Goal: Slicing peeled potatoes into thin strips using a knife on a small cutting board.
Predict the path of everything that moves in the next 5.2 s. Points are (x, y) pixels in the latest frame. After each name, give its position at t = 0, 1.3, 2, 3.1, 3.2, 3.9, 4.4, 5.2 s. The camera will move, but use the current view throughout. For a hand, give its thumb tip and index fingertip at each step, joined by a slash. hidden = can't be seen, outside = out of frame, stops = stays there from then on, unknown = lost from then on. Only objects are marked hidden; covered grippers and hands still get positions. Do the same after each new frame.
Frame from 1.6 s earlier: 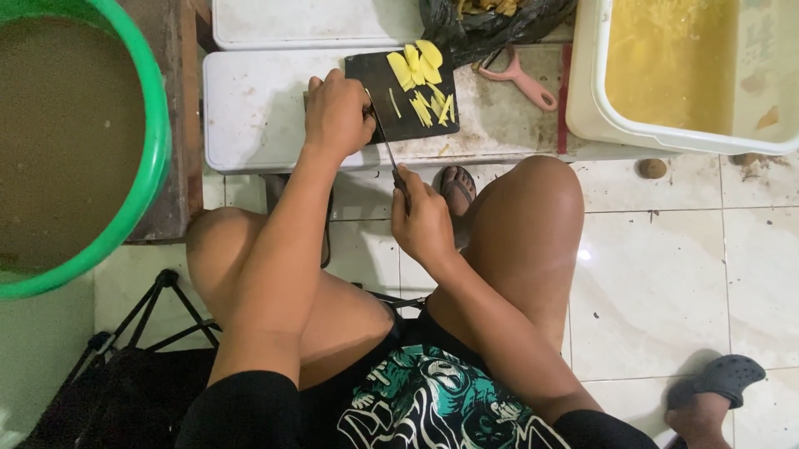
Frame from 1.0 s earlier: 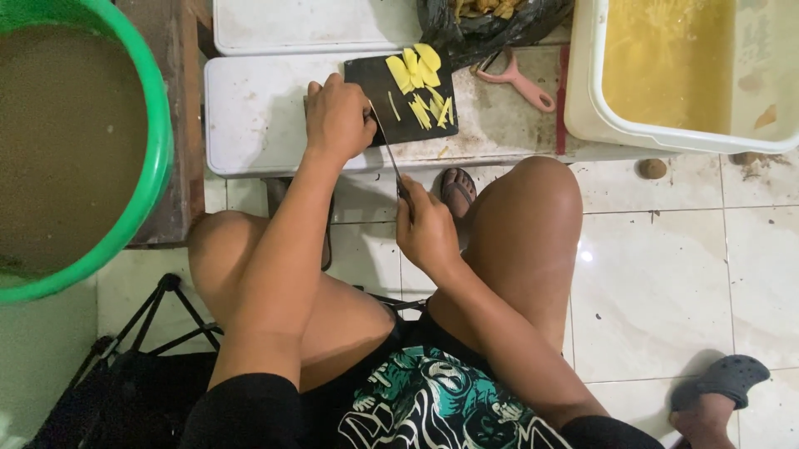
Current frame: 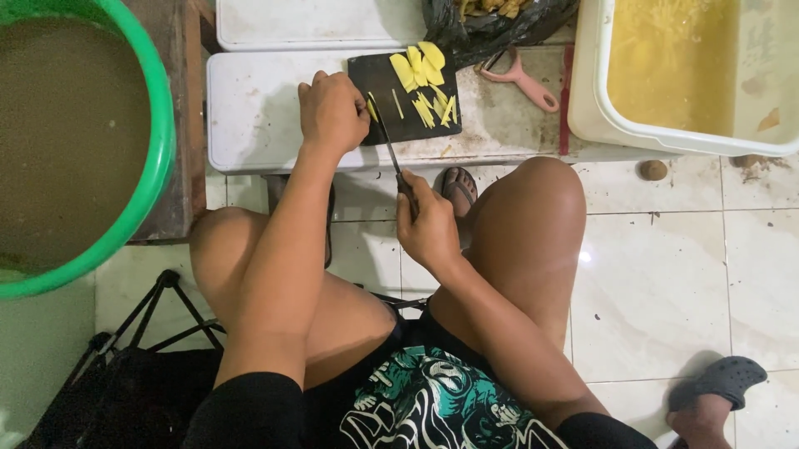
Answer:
kitchen knife: (396, 165) (412, 176) (395, 170) (422, 168) (422, 168) (438, 157) (442, 149) (434, 155)
half-moon potato slice: (402, 71) (402, 71) (402, 71) (402, 71) (402, 71) (402, 71) (405, 70) (379, 74)
left hand: (357, 111)/(357, 126) (360, 108)/(365, 121) (343, 102)/(350, 103) (407, 138)/(402, 118) (410, 134)/(399, 122) (389, 81)/(394, 61) (400, 76)/(404, 51) (363, 86)/(359, 85)
right hand: (403, 198)/(405, 171) (421, 209)/(423, 182) (405, 203)/(406, 177) (428, 206)/(428, 176) (428, 205)/(428, 175) (443, 183)/(447, 162) (448, 179)/(451, 155) (442, 184)/(443, 158)

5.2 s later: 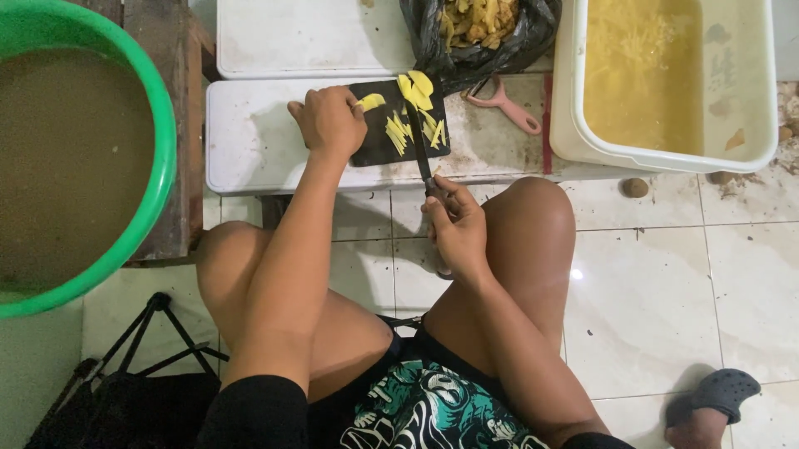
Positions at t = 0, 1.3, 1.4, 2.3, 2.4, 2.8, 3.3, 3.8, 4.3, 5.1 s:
kitchen knife: (426, 175) (415, 178) (413, 179) (399, 189) (402, 188) (413, 185) (408, 185) (395, 187) stops
yellow potato slice: (363, 105) (360, 86) (354, 91) (365, 138) (362, 135) (360, 133) (367, 135) (369, 138) (373, 143) (374, 144)
left hand: (358, 111)/(354, 110) (347, 97)/(351, 98) (344, 99)/(344, 104) (352, 141)/(354, 139) (351, 140)/(353, 136) (347, 136)/(354, 144) (351, 145)/(354, 146) (356, 143)/(359, 140) (358, 137)/(357, 142) (353, 140)/(352, 146)
right hand: (435, 201)/(434, 177) (422, 202)/(423, 183) (420, 204)/(422, 183) (409, 215)/(410, 193) (413, 214)/(415, 193) (421, 214)/(424, 194) (414, 214)/(417, 192) (402, 215)/(404, 193) (402, 213)/(403, 188) (398, 210)/(399, 186)

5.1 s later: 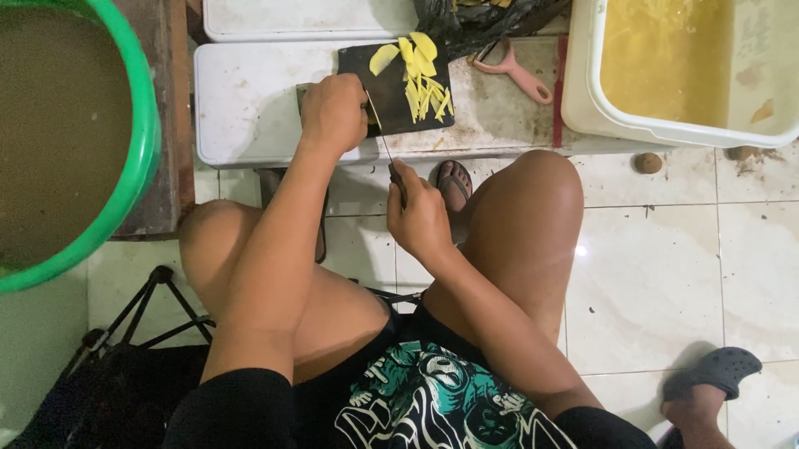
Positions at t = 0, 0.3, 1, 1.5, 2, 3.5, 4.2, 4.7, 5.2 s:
left hand: (348, 111)/(347, 117) (351, 109)/(347, 118) (353, 111)/(359, 105) (355, 109)/(358, 107) (346, 114)/(347, 124) stops
right hand: (395, 187)/(397, 161) (407, 200)/(409, 173) (396, 193)/(398, 167) (394, 188)/(396, 161) (397, 194)/(399, 168) (408, 194)/(412, 170) (390, 191)/(391, 162) (407, 195)/(410, 171) (391, 196)/(393, 170)

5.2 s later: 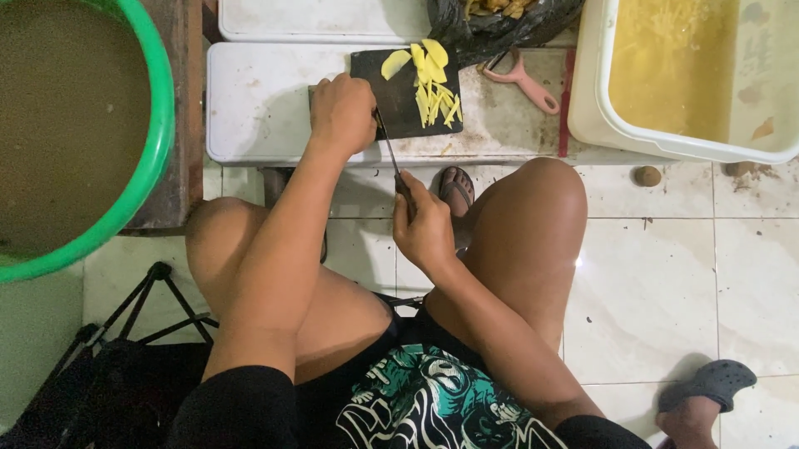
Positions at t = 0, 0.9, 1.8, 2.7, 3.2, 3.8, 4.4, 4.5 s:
kitchen knife: (395, 166) (411, 165) (394, 165) (393, 168) (396, 167) (391, 168) (388, 163) (387, 161)
left hand: (361, 116)/(361, 129) (364, 116)/(362, 127) (357, 117)/(359, 126) (364, 118)/(367, 115) (361, 117)/(358, 128) (346, 115)/(347, 125) (343, 111)/(346, 115) (343, 111)/(345, 111)
right hand: (401, 198)/(404, 171) (415, 197)/(422, 172) (399, 195)/(402, 168) (399, 198)/(401, 172) (403, 201)/(406, 174) (399, 202)/(401, 175) stops

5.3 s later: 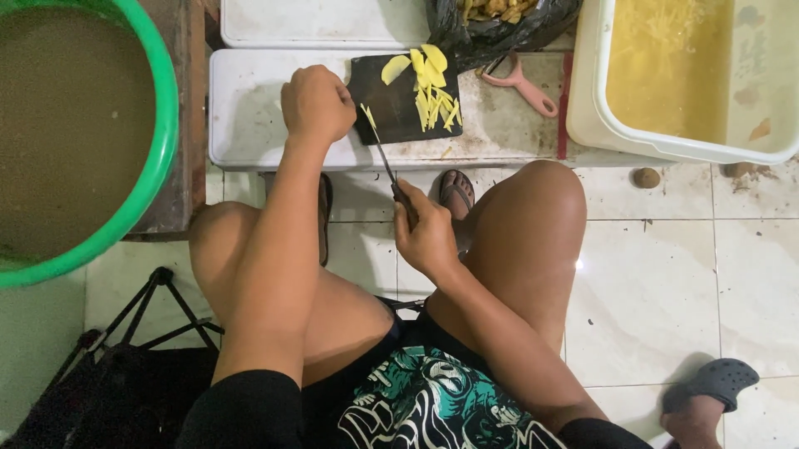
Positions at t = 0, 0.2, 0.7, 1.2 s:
kitchen knife: (390, 173) (405, 173) (438, 162) (431, 164)
left hand: (334, 103)/(345, 117) (349, 97)/(356, 93) (401, 128)/(412, 111) (404, 137)/(413, 117)
right hand: (399, 206)/(402, 181) (413, 203)/(414, 179) (439, 198)/(440, 170) (435, 202)/(433, 173)

